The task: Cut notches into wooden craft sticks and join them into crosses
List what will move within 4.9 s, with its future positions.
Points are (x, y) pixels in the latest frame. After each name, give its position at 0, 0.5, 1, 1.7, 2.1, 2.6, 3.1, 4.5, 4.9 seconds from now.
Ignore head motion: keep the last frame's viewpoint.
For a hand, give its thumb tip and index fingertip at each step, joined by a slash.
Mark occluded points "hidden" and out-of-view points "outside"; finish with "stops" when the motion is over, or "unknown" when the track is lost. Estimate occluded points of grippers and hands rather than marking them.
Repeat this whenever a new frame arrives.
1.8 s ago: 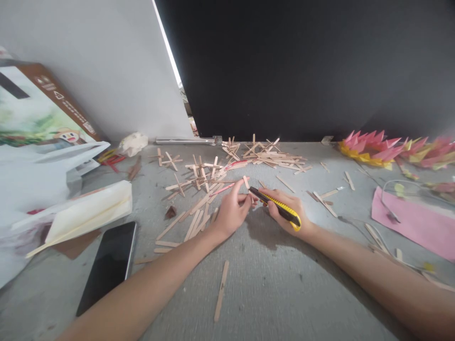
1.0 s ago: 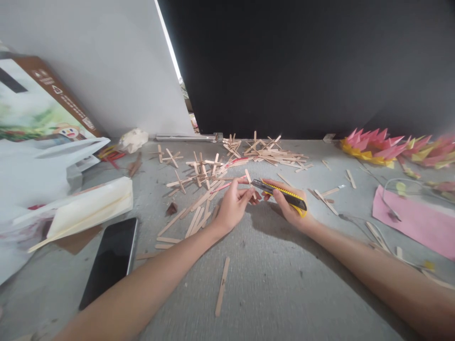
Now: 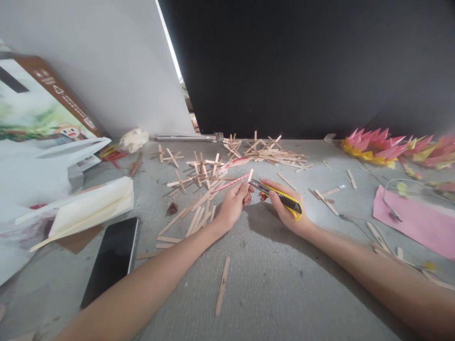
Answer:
yellow and black utility knife: (278, 196) (278, 197) (278, 195) (278, 194) (278, 192) (279, 195) (279, 193) (282, 195) (288, 201)
wooden craft stick: (249, 181) (248, 182) (247, 183) (248, 183) (247, 182) (248, 181) (249, 182) (250, 182) (262, 196)
left hand: (249, 181)/(251, 193) (248, 181)/(247, 196) (248, 180)/(246, 196) (247, 181)/(245, 197) (247, 179)/(245, 196) (247, 180)/(245, 197) (247, 180)/(245, 198) (249, 180)/(247, 195) (260, 189)/(251, 208)

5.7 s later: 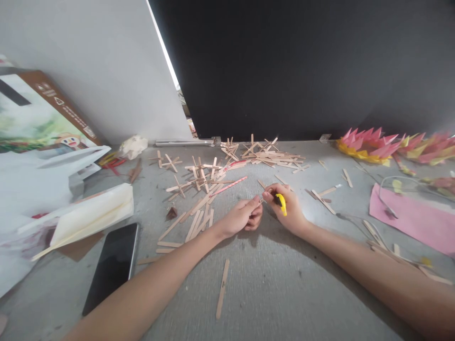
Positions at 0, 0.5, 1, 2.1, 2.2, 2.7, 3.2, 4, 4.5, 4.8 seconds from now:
yellow and black utility knife: (279, 201) (293, 198) (284, 207) (279, 211) (279, 211) (280, 207) (282, 202) (289, 204) (273, 210) (273, 208)
wooden craft stick: (261, 197) (249, 187) (249, 188) (250, 189) (250, 189) (249, 187) (250, 187) (249, 188) (259, 195) (259, 194)
left hand: (261, 196)/(253, 215) (249, 187)/(242, 205) (249, 187)/(244, 204) (250, 187)/(244, 206) (250, 188)/(244, 206) (250, 186)/(245, 205) (249, 185)/(244, 205) (249, 186)/(245, 205) (260, 194)/(251, 211) (259, 194)/(251, 212)
right hand: (262, 194)/(265, 198) (292, 186)/(273, 192) (269, 200)/(265, 196) (263, 208)/(262, 204) (263, 208)/(262, 205) (266, 201)/(264, 199) (267, 196)/(265, 196) (277, 197)/(270, 194) (264, 204)/(263, 189) (262, 202)/(261, 187)

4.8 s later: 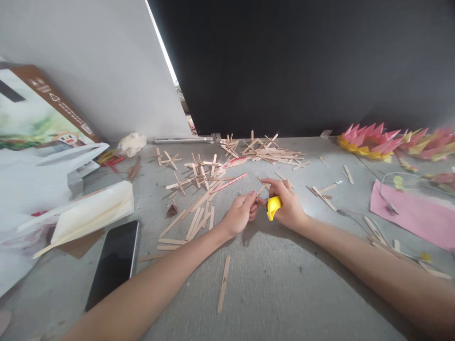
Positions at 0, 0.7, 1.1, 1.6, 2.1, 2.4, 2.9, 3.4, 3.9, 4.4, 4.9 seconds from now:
left hand: (259, 191)/(251, 209) (258, 191)/(258, 209) (259, 192)/(260, 210) (259, 192)/(259, 211) (255, 188)/(249, 206) (257, 190)/(251, 208) (259, 193)/(251, 209) (264, 199)/(258, 207) (265, 198)/(261, 207) stops
right hand: (262, 199)/(262, 183) (263, 199)/(259, 183) (265, 203)/(260, 182) (265, 200)/(259, 181) (262, 198)/(261, 192) (261, 198)/(257, 194) (262, 197)/(258, 196) (265, 192)/(263, 192) (266, 191)/(265, 193) stops

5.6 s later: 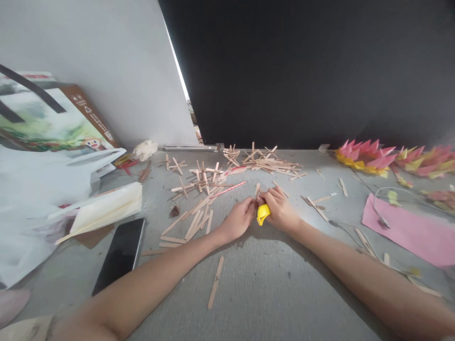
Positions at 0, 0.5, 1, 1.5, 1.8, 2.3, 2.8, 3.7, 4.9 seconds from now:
yellow and black utility knife: (263, 212) (276, 205) (280, 203) (278, 206) (277, 207) (277, 208) stops
wooden craft stick: (257, 193) (247, 189) stops
left hand: (258, 203)/(258, 212) (251, 195)/(252, 203) (252, 198)/(254, 205) (252, 201)/(255, 206) (253, 200)/(254, 209) (252, 200)/(251, 211) (253, 200)/(251, 213) (252, 197)/(252, 207) (253, 196)/(253, 207)
right hand: (261, 203)/(258, 206) (266, 194)/(264, 195) (266, 195)/(264, 192) (263, 198)/(259, 194) (264, 199)/(260, 195) (263, 198)/(260, 196) (262, 197)/(260, 197) (263, 195)/(260, 194) (259, 202)/(256, 195)

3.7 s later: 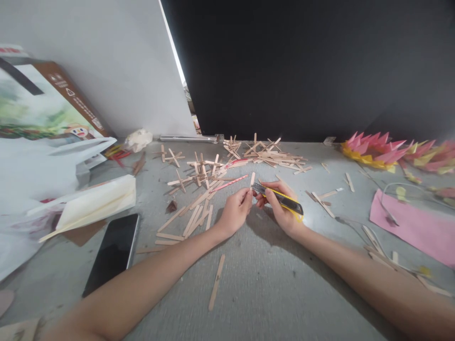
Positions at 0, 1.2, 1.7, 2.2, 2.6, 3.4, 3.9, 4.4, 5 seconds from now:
yellow and black utility knife: (279, 199) (278, 202) (279, 201) (281, 206) (279, 200) (267, 210) (268, 209) (264, 207) (260, 207)
left hand: (255, 192)/(254, 202) (256, 191)/(255, 202) (257, 192)/(258, 199) (254, 190)/(251, 199) (254, 189)/(248, 192) (257, 194)/(254, 198) stops
right hand: (267, 189)/(263, 188) (263, 197)/(259, 190) (264, 198)/(258, 193) (265, 203)/(255, 195) (270, 190)/(262, 185) (260, 195)/(253, 191) (260, 194)/(254, 193) (261, 194)/(257, 195) (268, 201)/(259, 198)

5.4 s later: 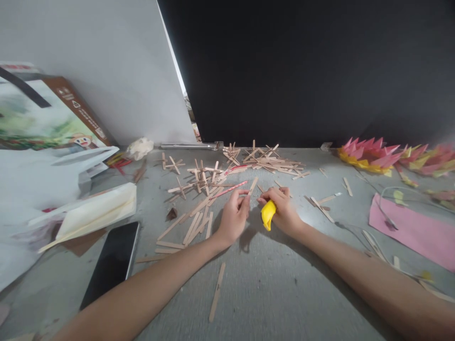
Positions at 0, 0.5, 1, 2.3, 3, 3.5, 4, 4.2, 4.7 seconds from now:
yellow and black utility knife: (268, 212) (278, 204) (283, 213) (282, 210) (278, 213) (276, 219) (276, 217) stops
wooden craft stick: (252, 189) (259, 194) (256, 202) (252, 190) stops
left hand: (250, 196)/(249, 197) (255, 200)/(253, 204) (259, 203)/(256, 219) (256, 201)/(252, 211) (253, 200)/(251, 210) stops
right hand: (261, 199)/(261, 203) (267, 191)/(266, 185) (265, 197)/(263, 196) (264, 206)/(262, 197) (262, 208)/(259, 201) (261, 214)/(258, 202) (261, 210)/(259, 200) stops

